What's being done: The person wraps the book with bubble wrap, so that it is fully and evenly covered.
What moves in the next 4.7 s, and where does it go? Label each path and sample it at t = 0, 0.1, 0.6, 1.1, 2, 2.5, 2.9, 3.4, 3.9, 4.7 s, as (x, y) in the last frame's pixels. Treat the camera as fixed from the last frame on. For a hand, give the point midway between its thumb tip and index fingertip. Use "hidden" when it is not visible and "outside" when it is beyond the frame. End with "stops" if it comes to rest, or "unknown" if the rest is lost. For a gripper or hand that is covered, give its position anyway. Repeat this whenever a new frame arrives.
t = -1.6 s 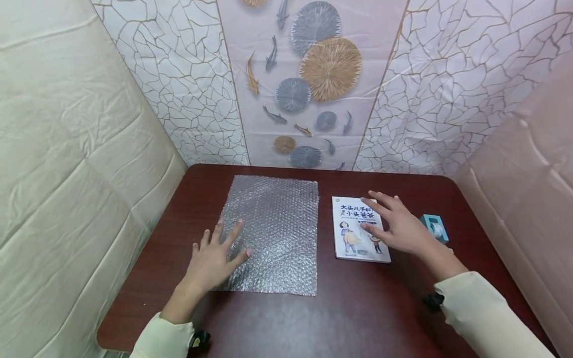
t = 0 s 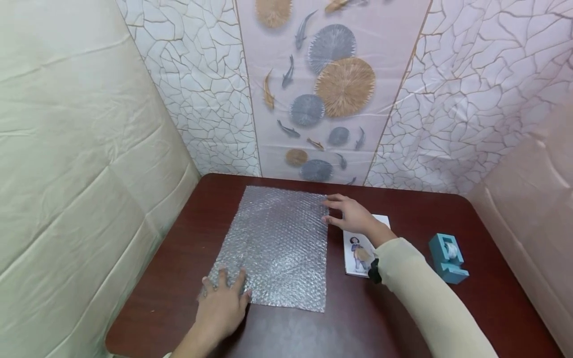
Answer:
clear bubble wrap sheet: (278, 243) (278, 243) (278, 243) (276, 243) (275, 245) (271, 247) (269, 249) (266, 250) (262, 251) (259, 252)
left hand: (254, 278) (252, 279) (252, 284) (252, 284) (247, 279) (240, 276) (236, 271) (233, 270) (229, 265) (227, 260)
right hand: (327, 210) (325, 210) (321, 207) (318, 211) (318, 217) (318, 222) (319, 227) (318, 231) (316, 236) (315, 241)

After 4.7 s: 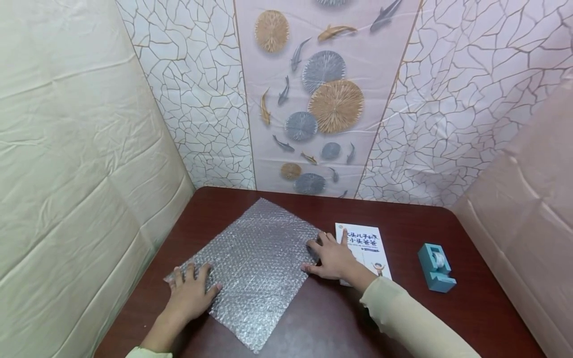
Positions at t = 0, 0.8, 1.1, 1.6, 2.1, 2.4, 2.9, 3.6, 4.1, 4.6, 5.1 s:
left hand: (221, 273) (220, 270) (218, 270) (227, 259) (248, 243) (260, 241) (279, 242) (306, 252) (325, 259) (341, 262) (350, 265)
right hand: (309, 252) (309, 256) (308, 257) (323, 252) (354, 250) (369, 254) (387, 263) (390, 267) stops

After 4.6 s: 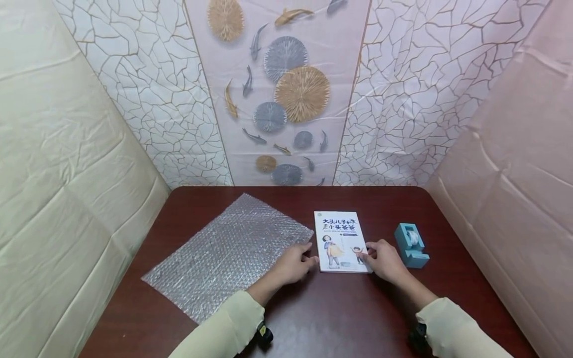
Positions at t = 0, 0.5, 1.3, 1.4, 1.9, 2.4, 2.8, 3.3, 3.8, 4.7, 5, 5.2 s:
left hand: (320, 249) (329, 251) (330, 247) (330, 246) (333, 248) (333, 250) (332, 247) (331, 246) (328, 246) (327, 247) (324, 248) (322, 247)
right hand: (367, 250) (366, 250) (367, 249) (368, 249) (367, 249) (368, 247) (371, 243) (370, 238) (369, 241) stops

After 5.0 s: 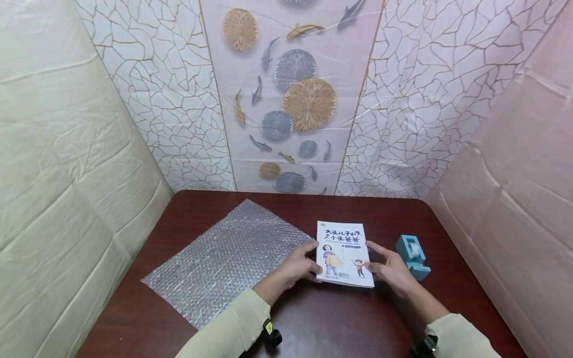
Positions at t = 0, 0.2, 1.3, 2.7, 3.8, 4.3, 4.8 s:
white illustrated children's book: (344, 253) (342, 251) (330, 251) (308, 251) (296, 252) (290, 253) (283, 253)
left hand: (326, 256) (323, 255) (311, 254) (290, 252) (277, 255) (272, 255) (265, 256)
right hand: (368, 252) (366, 251) (358, 249) (338, 250) (326, 251) (320, 252) (313, 252)

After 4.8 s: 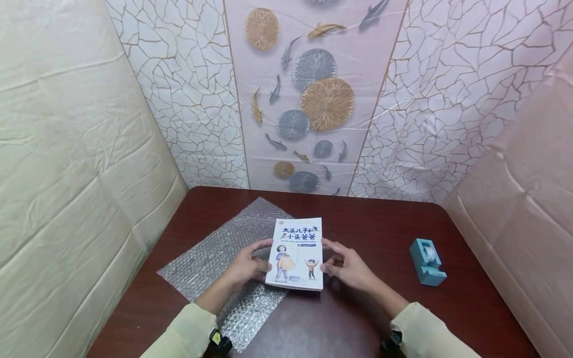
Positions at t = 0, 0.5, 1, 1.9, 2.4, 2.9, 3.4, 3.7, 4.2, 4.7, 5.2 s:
white illustrated children's book: (296, 252) (291, 251) (285, 252) (270, 252) (264, 252) (258, 251) (256, 251) stops
left hand: (278, 254) (272, 254) (267, 254) (253, 255) (247, 255) (241, 254) (239, 254) stops
right hand: (326, 252) (320, 252) (316, 252) (298, 252) (292, 253) (287, 252) (283, 251) (283, 252) stops

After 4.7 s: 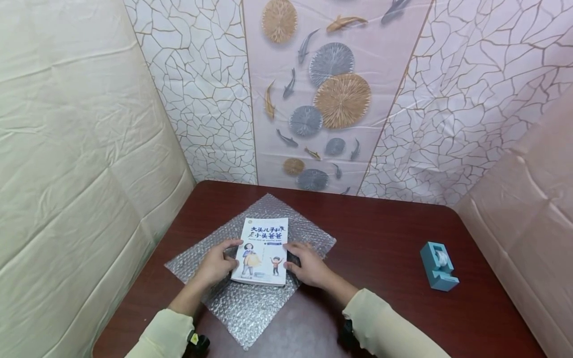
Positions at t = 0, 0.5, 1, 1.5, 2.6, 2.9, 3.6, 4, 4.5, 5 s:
left hand: (245, 252) (244, 252) (246, 249) (250, 240) (257, 226) (258, 220) (257, 216) stops

